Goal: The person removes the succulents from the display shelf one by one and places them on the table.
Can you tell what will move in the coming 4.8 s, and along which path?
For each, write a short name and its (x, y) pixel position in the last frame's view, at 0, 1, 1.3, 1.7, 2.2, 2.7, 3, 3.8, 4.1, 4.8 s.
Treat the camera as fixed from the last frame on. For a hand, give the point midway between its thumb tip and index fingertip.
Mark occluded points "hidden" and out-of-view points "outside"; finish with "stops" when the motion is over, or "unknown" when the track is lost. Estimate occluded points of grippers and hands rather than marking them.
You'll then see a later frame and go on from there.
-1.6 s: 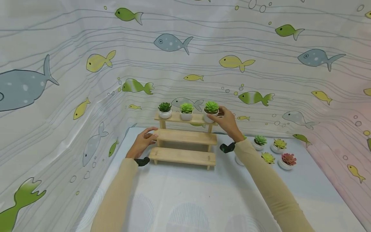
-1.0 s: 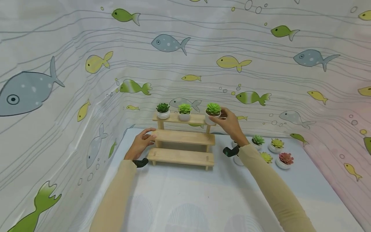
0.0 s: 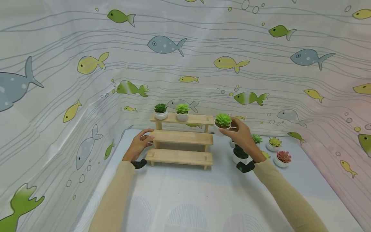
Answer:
green rosette succulent in round white pot: (223, 124) (245, 148) (249, 153) (251, 161) (252, 171) (252, 177) (252, 178) stops
right hand: (221, 124) (240, 143) (245, 151) (248, 158) (249, 168) (247, 173) (247, 174) (251, 164) (250, 151) (227, 130)

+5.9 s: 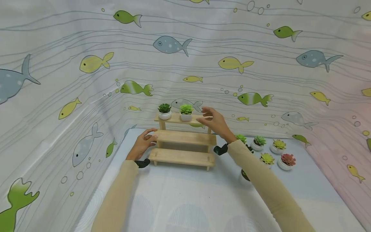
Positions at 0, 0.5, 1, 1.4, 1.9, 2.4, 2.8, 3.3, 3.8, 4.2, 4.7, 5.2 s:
light green succulent in white pot: (186, 113) (186, 113) (186, 114) (186, 114) (187, 112) (192, 112) (197, 113) (206, 115) (215, 119) (223, 122) (232, 126) (241, 131)
right hand: (196, 114) (187, 111) (185, 111) (185, 112) (186, 111) (190, 110) (196, 111) (205, 114) (215, 118) (223, 122) (231, 126) (242, 131)

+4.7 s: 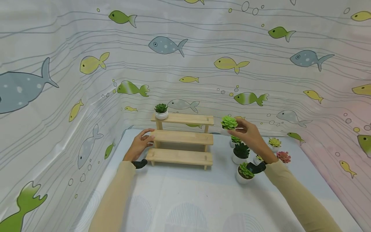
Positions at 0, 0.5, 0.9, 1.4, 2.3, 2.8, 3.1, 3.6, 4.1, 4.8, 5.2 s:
light green succulent in white pot: (229, 126) (238, 131) (251, 139) (264, 152) (277, 170) (270, 171) (269, 173) (268, 174) (268, 175) (264, 174) (264, 174)
right hand: (228, 125) (239, 130) (251, 138) (264, 150) (275, 169) (273, 172) (271, 174) (271, 177) (270, 172) (267, 152) (249, 140)

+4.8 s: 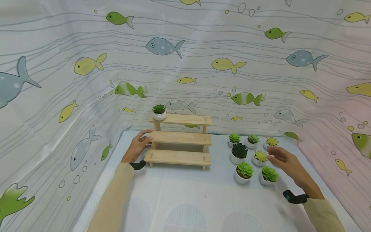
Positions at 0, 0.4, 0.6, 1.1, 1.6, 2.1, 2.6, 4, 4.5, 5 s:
right hand: (266, 152) (249, 141) (242, 137) (225, 128) (206, 121) (186, 114) (173, 112) (155, 110) (157, 110) (162, 109)

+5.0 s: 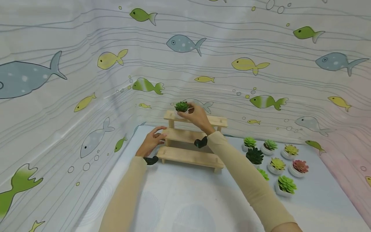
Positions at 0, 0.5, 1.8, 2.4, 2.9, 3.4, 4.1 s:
dark green succulent in shallow white pot: (182, 109) (192, 113) (216, 120) (230, 125) (242, 133) (256, 140) (275, 149)
right hand: (179, 108) (188, 112) (212, 119) (227, 124) (240, 131) (254, 138) (273, 147)

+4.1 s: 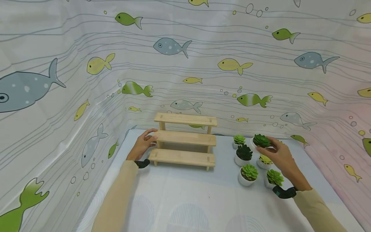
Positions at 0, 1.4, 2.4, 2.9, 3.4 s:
dark green succulent in shallow white pot: (261, 144) (293, 164) (297, 179) stops
right hand: (259, 142) (292, 163) (298, 179) stops

